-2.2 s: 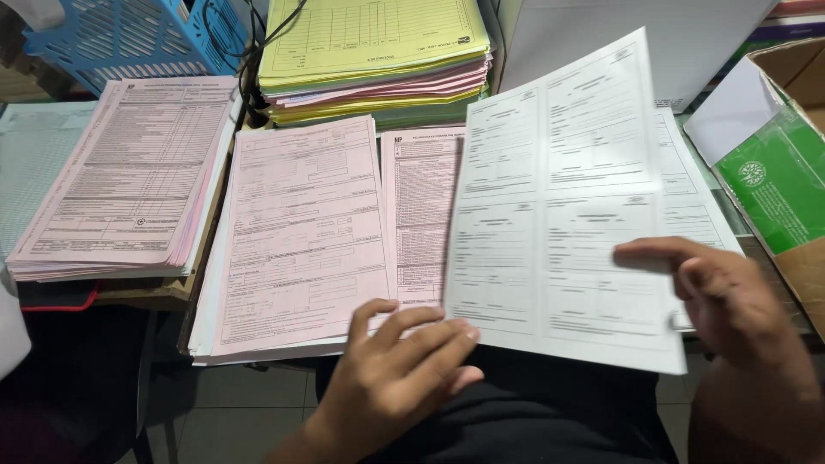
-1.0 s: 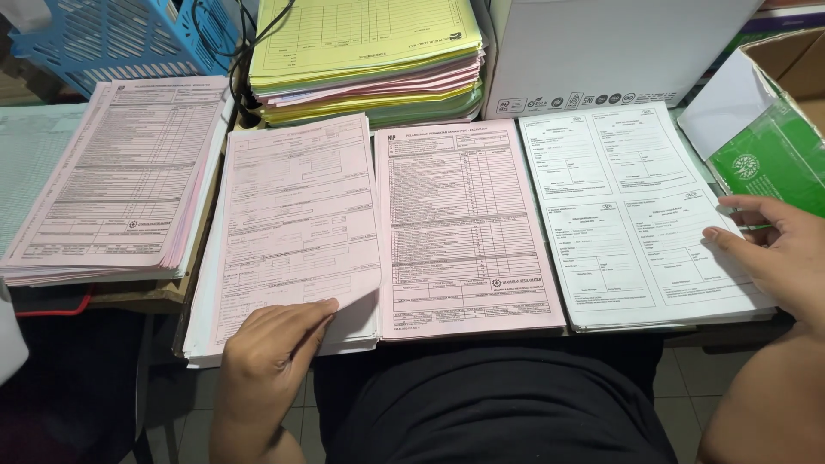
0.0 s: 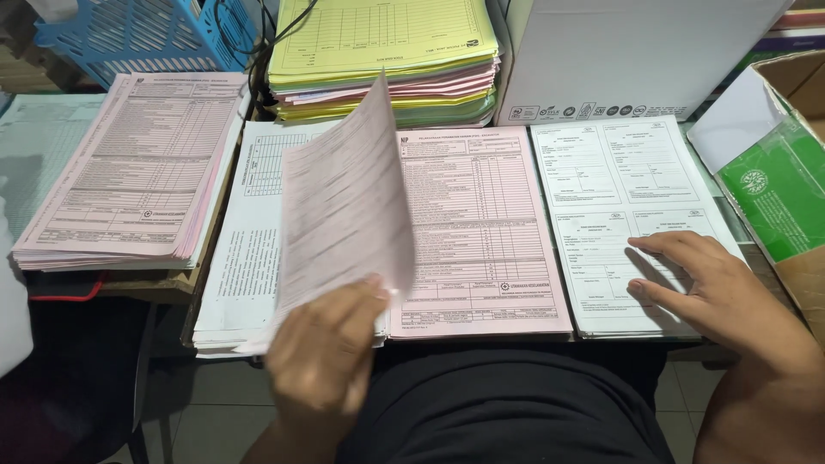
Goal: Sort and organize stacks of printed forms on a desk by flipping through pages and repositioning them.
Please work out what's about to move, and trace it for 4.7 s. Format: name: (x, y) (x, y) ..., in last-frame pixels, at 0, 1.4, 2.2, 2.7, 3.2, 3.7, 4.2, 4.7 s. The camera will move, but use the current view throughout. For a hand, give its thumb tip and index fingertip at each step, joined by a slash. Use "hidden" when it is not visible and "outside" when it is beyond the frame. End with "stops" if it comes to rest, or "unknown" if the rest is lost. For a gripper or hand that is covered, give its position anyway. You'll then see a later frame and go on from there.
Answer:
pink sectioned form: (342, 213) (475, 220) stops
white sheet with text and charts: (247, 232) (247, 232) (247, 232) (247, 232) (303, 225) (304, 218) (381, 233) (563, 236)
left hand: (357, 320)/(385, 297) (513, 322)/(524, 326) (553, 343)/(527, 322) (334, 337)/(335, 288) (303, 336)/(320, 302) (287, 293)/(285, 283) (435, 327)/(432, 319) (457, 374)/(443, 340)
right hand: (633, 285)/(627, 247) (628, 267)/(626, 230) (626, 263)/(624, 233) (654, 262)/(644, 236) (658, 261)/(644, 236) (651, 280)/(641, 247) (583, 342)/(565, 286) (754, 316)/(640, 284)

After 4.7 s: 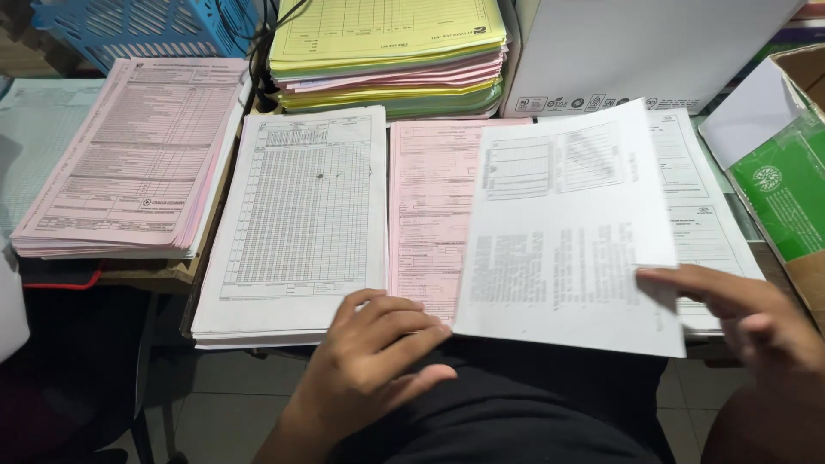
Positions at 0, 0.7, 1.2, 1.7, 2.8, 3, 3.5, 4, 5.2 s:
white sheet with text and charts: (570, 232) (650, 218) (653, 220) (641, 218) stops
white grid table sheet: (303, 217) (303, 217) (303, 217) (303, 217) (308, 220) (323, 224) (486, 216) (476, 223) (477, 220)
left hand: (458, 370)/(444, 336) (361, 324)/(359, 305) (349, 332)/(344, 291) (336, 338)/(339, 295) (320, 300)/(321, 280) (367, 296)/(374, 279) (525, 298)/(534, 307) (532, 295)/(534, 310) (549, 327)/(529, 320)
right hand: (765, 318)/(647, 282) (777, 239)/(748, 247) (776, 247)/(748, 249) (731, 295)/(739, 239) (667, 272)/(637, 252) (670, 268)/(637, 252) (681, 267)/(641, 253) (682, 265)/(643, 251) (670, 267)/(638, 250)

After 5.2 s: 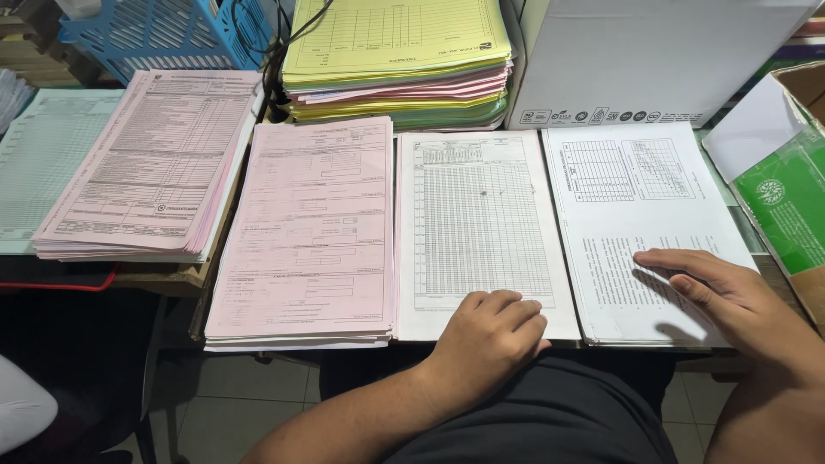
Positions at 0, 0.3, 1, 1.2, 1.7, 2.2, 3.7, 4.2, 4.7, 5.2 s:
white grid table sheet: (480, 229) (479, 229) (481, 231) (481, 231) (481, 231) (481, 231) (486, 230) (480, 230) (498, 242) (658, 209)
pink sectioned form: (311, 223) (311, 223) (311, 223) (313, 227) (319, 225) (338, 220) (327, 214) stops
left hand: (551, 337)/(531, 330) (550, 345)/(530, 321) (348, 349)/(349, 311) (335, 331)/(344, 312) (343, 297)/(352, 284) (368, 286)/(378, 274) (354, 283)/(364, 263) stops
right hand: (672, 279)/(640, 261) (673, 280)/(642, 262) (651, 284)/(632, 260) (653, 284)/(634, 260) (653, 283)/(643, 257) (575, 323)/(561, 294) (546, 323)/(532, 317) (543, 325)/(533, 318) (585, 318)/(560, 305) (774, 278)/(754, 271)

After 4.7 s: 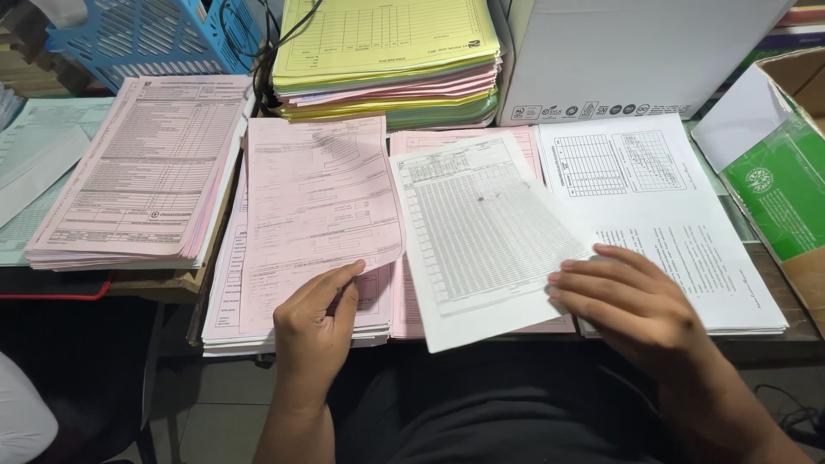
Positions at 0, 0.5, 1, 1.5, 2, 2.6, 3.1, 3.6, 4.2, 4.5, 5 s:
white grid table sheet: (490, 236) (647, 200) (642, 217) (631, 216) stops
pink sectioned form: (320, 213) (318, 213) (319, 214) (319, 215) (320, 215) (321, 214) (321, 215) (318, 215) (420, 222) (467, 223) (474, 221)
left hand: (350, 284)/(359, 263) (350, 283)/(359, 263) (350, 284)/(359, 264) (352, 284)/(360, 264) (353, 285)/(362, 265) (354, 285)/(363, 265) (354, 284)/(364, 266) (347, 283)/(359, 262) (477, 327)/(491, 311) (496, 324)/(511, 317) (485, 314)/(497, 310)
right hand: (578, 308)/(554, 296) (763, 264)/(744, 257) (716, 321)/(705, 266) (589, 351)/(571, 293) (525, 342)/(504, 322) (533, 350)/(515, 332) (532, 336)/(507, 314) (533, 335)/(510, 323) (543, 319)/(531, 282) (561, 314)/(553, 304) (569, 301)/(563, 295)

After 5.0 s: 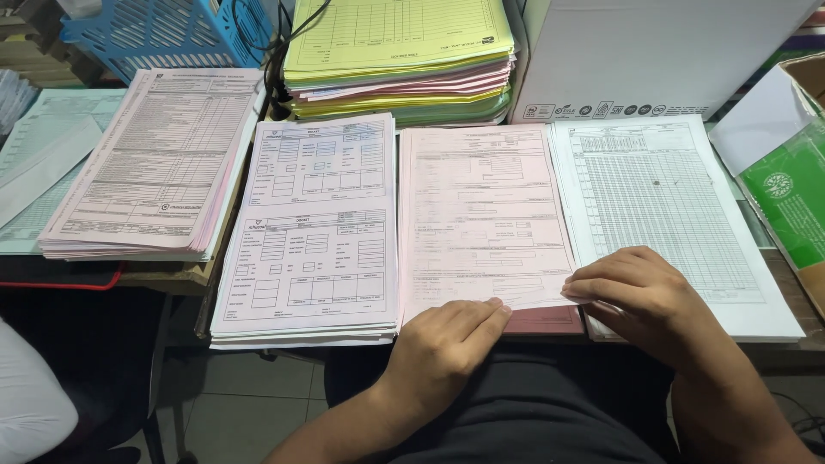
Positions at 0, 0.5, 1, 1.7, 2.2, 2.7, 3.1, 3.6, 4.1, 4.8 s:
pink two-part form with boxes: (316, 218) (316, 218) (316, 218) (316, 218) (304, 214) (306, 218) (355, 202) (481, 223) (504, 219) (488, 223)
left hand: (491, 313)/(504, 309) (481, 317)/(490, 312) (500, 326)/(496, 312) (339, 337)/(337, 297) (323, 322)/(326, 309) (302, 305)/(302, 297) (398, 305)/(424, 282) (530, 333)/(553, 310) (516, 326)/(532, 300) (490, 315)/(517, 303)
right hand: (576, 302)/(570, 296) (555, 331)/(554, 295) (554, 325)/(545, 291) (669, 268)/(661, 260) (646, 270)/(636, 266) (651, 269)/(641, 264) (658, 267)/(648, 263) (658, 274)/(647, 267) stops

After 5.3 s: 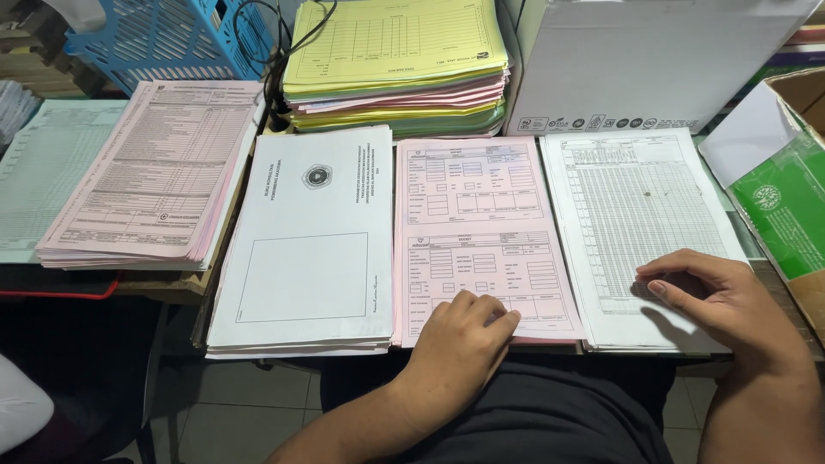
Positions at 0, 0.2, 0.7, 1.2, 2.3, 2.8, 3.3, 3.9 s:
white cover page with emblem: (312, 231) (312, 231) (312, 231) (312, 231) (312, 231) (315, 232) (321, 235) (337, 212)
left hand: (504, 329)/(511, 318) (507, 336)/(509, 319) (480, 330)/(507, 306) (477, 326)/(505, 306) (410, 349)/(417, 315) (339, 347)/(352, 316) (327, 340)/(334, 324) (353, 328)/(363, 319)
right hand: (653, 289)/(639, 279) (653, 288)/(639, 278) (652, 288)/(639, 278) (652, 289)/(638, 278) (642, 290)/(632, 277) (639, 287)/(628, 275) (644, 290)/(633, 279) (636, 288)/(629, 269)

